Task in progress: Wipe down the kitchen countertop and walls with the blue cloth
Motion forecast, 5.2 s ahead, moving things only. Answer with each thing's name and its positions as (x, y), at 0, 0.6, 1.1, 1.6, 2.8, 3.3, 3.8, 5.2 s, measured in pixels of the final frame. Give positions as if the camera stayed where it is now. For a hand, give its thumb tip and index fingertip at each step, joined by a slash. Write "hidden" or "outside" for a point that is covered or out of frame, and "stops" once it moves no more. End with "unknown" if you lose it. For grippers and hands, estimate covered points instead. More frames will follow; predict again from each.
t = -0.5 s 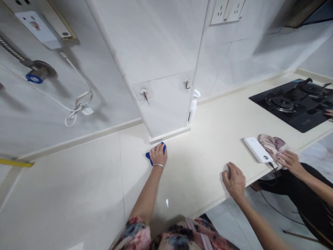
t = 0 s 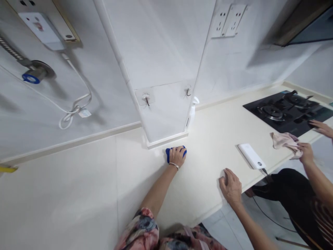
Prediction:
blue cloth: (175, 153) (177, 137) (163, 141) (144, 150) (179, 137) (165, 141) (130, 174) (194, 176)
left hand: (183, 153)/(183, 149) (187, 136)/(188, 135) (172, 141)/(175, 139) (154, 148)/(156, 145) (189, 136)/(190, 134) (174, 142)/(175, 139) (133, 168)/(131, 164) (157, 167)/(149, 159)
right hand: (222, 178)/(223, 171) (222, 177)/(223, 170) (223, 177)/(223, 170) (223, 178)/(223, 170) (224, 178)/(224, 170) (223, 177)/(224, 170) (222, 176)/(222, 168) (212, 175)/(212, 167)

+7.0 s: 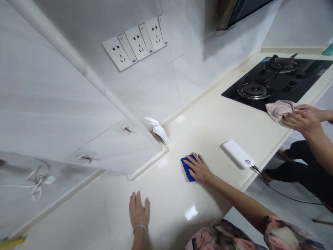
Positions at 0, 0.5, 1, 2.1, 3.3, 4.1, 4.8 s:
blue cloth: (190, 167) (197, 123) (175, 124) (178, 122) (179, 156) (172, 149) (167, 148)
right hand: (189, 168)/(183, 159) (193, 124)/(195, 118) (171, 123)/(176, 118) (173, 123)/(177, 117) (175, 163)/(172, 154) (171, 153)/(170, 144) (165, 151)/(162, 143)

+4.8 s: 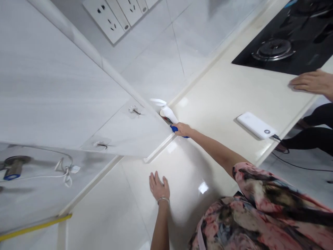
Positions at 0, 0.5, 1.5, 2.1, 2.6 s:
blue cloth: (177, 130) (177, 135) (190, 134) (182, 132) (185, 147)
right hand: (176, 133)/(172, 126) (177, 141)/(176, 131) (188, 133)/(185, 126) (179, 130)/(179, 128) (183, 152)/(179, 144)

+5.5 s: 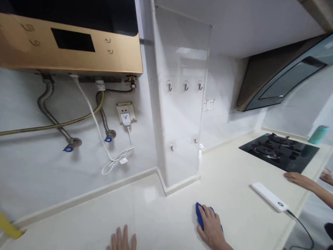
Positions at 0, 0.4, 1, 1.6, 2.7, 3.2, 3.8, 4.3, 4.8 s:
blue cloth: (204, 216) (203, 214) (203, 215) (202, 212) (175, 114) (203, 101) (174, 119) (178, 130) (162, 138)
right hand: (202, 224)/(197, 206) (203, 224)/(198, 206) (203, 223)/(198, 207) (203, 221)/(199, 206) (167, 126)/(169, 112) (195, 109)/(200, 97) (169, 131)/(166, 119) (179, 138)/(173, 136) (159, 151)/(150, 149)

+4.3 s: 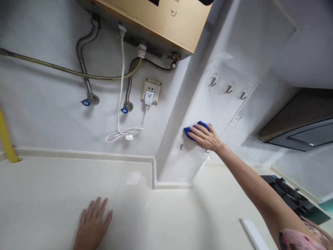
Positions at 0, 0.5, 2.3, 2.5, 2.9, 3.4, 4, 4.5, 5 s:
blue cloth: (196, 131) (177, 132) (205, 132) (223, 122) (194, 147) (167, 178) (162, 174) (175, 186) (194, 187)
right hand: (194, 140)/(188, 134) (168, 143)/(160, 138) (200, 138)/(200, 129) (217, 127)/(221, 117) (186, 152)/(192, 143) (161, 185)/(156, 184) (156, 182)/(151, 179) (171, 193)/(169, 187) (198, 181)/(197, 180)

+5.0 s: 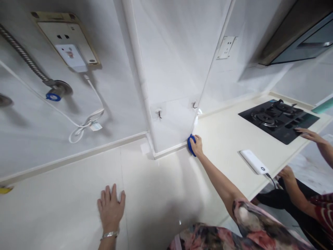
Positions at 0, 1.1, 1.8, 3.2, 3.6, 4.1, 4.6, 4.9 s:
blue cloth: (191, 144) (168, 156) (164, 158) (151, 176) (140, 165) (149, 158) (151, 156) (152, 153)
left hand: (122, 193)/(115, 185) (122, 194)/(115, 187) (123, 194)/(117, 186) (148, 174)/(144, 171) (138, 169)/(136, 160) (148, 159)/(147, 153) (153, 156)/(150, 153) (149, 149)/(149, 149)
right hand: (194, 139)/(193, 137) (167, 161)/(165, 154) (161, 160)/(161, 154) (223, 196)/(218, 189) (223, 197)/(218, 190) (224, 198)/(219, 191) stops

